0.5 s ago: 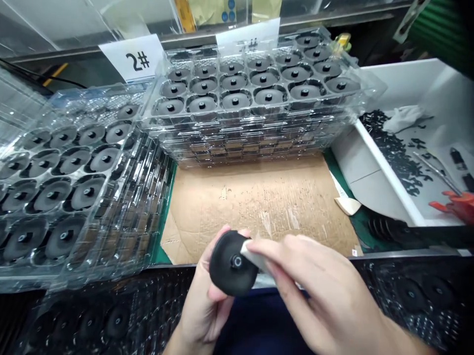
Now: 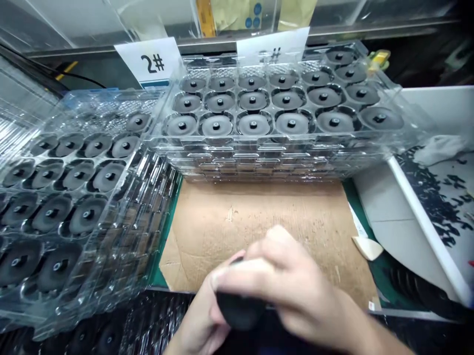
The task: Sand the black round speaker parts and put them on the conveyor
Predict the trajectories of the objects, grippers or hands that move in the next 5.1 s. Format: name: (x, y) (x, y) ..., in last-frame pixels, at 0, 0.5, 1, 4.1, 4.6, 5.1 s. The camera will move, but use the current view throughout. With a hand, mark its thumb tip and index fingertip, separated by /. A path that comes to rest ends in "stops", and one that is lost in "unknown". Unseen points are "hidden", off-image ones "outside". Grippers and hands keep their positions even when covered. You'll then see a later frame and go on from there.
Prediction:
black round speaker part: (244, 286) (243, 238) (260, 253) hidden hidden hidden
white wedge-shaped sanding sponge: (267, 252) (267, 220) stops
right hand: (255, 283)/(228, 282) (278, 233)/(276, 215) (294, 253)/(283, 243) outside unknown

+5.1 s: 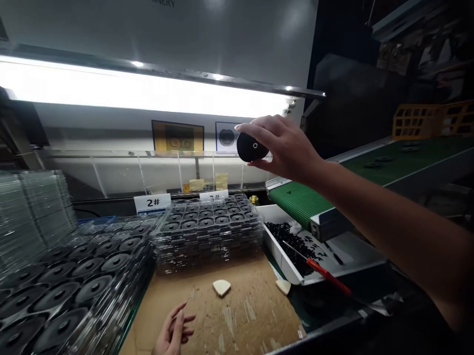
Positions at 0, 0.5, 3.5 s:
black round speaker part: (253, 145) (208, 334) (187, 324)
white wedge-shaped sanding sponge: (221, 287) (221, 287) (205, 287)
left hand: (187, 313)/(185, 306) outside (173, 325)/(182, 309)
right hand: (251, 158)/(240, 130) (203, 327)/(193, 343) (209, 286)/(201, 279)

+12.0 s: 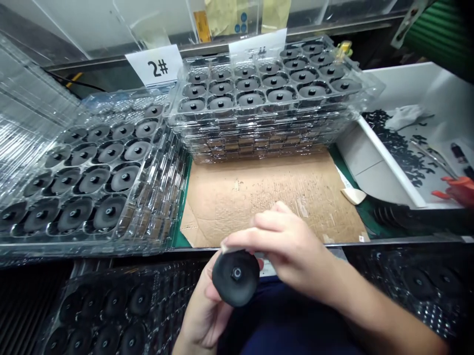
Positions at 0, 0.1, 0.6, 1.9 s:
black round speaker part: (236, 275) (238, 274) (244, 270) (281, 297)
white wedge-shaped sanding sponge: (226, 248) (205, 283) (268, 216) (284, 223)
left hand: (225, 281)/(235, 249) (229, 264)/(237, 255) (215, 273)/(239, 238) (292, 317)/(239, 238)
right hand: (234, 268)/(213, 266) (222, 294)/(202, 288) (279, 221)/(272, 208) (299, 311)/(277, 289)

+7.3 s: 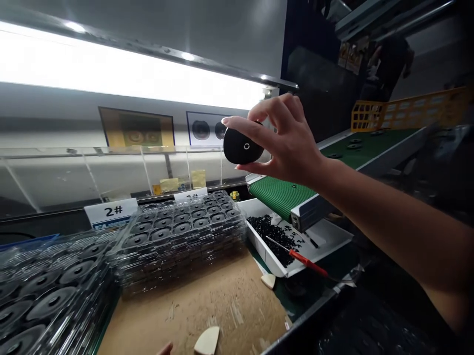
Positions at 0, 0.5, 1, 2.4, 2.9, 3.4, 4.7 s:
black round speaker part: (244, 144) (213, 237) outside (172, 340) (186, 334) hidden (188, 343)
white wedge-shaped sanding sponge: (207, 341) (207, 341) (207, 341) (165, 338) (199, 319) hidden (188, 333)
right hand: (238, 162)/(229, 122) (215, 262)/(192, 225) outside (177, 332)/(163, 327) (201, 325)/(188, 326) (198, 333)/(185, 342) (191, 333)/(180, 326)

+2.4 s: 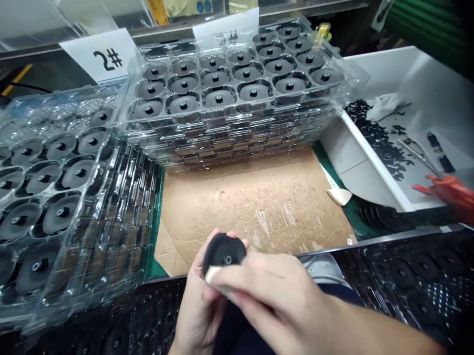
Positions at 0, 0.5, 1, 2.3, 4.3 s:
black round speaker part: (225, 258) (249, 275) hidden (245, 261) hidden
white wedge-shaped sanding sponge: (216, 278) (270, 266) hidden (253, 281) hidden
left hand: (225, 270)/(218, 233) (241, 288)/(238, 241) unknown
right hand: (235, 279)/(210, 266) (281, 289)/(254, 280) (287, 323)/(258, 322) (262, 292)/(239, 274) outside/(205, 340)

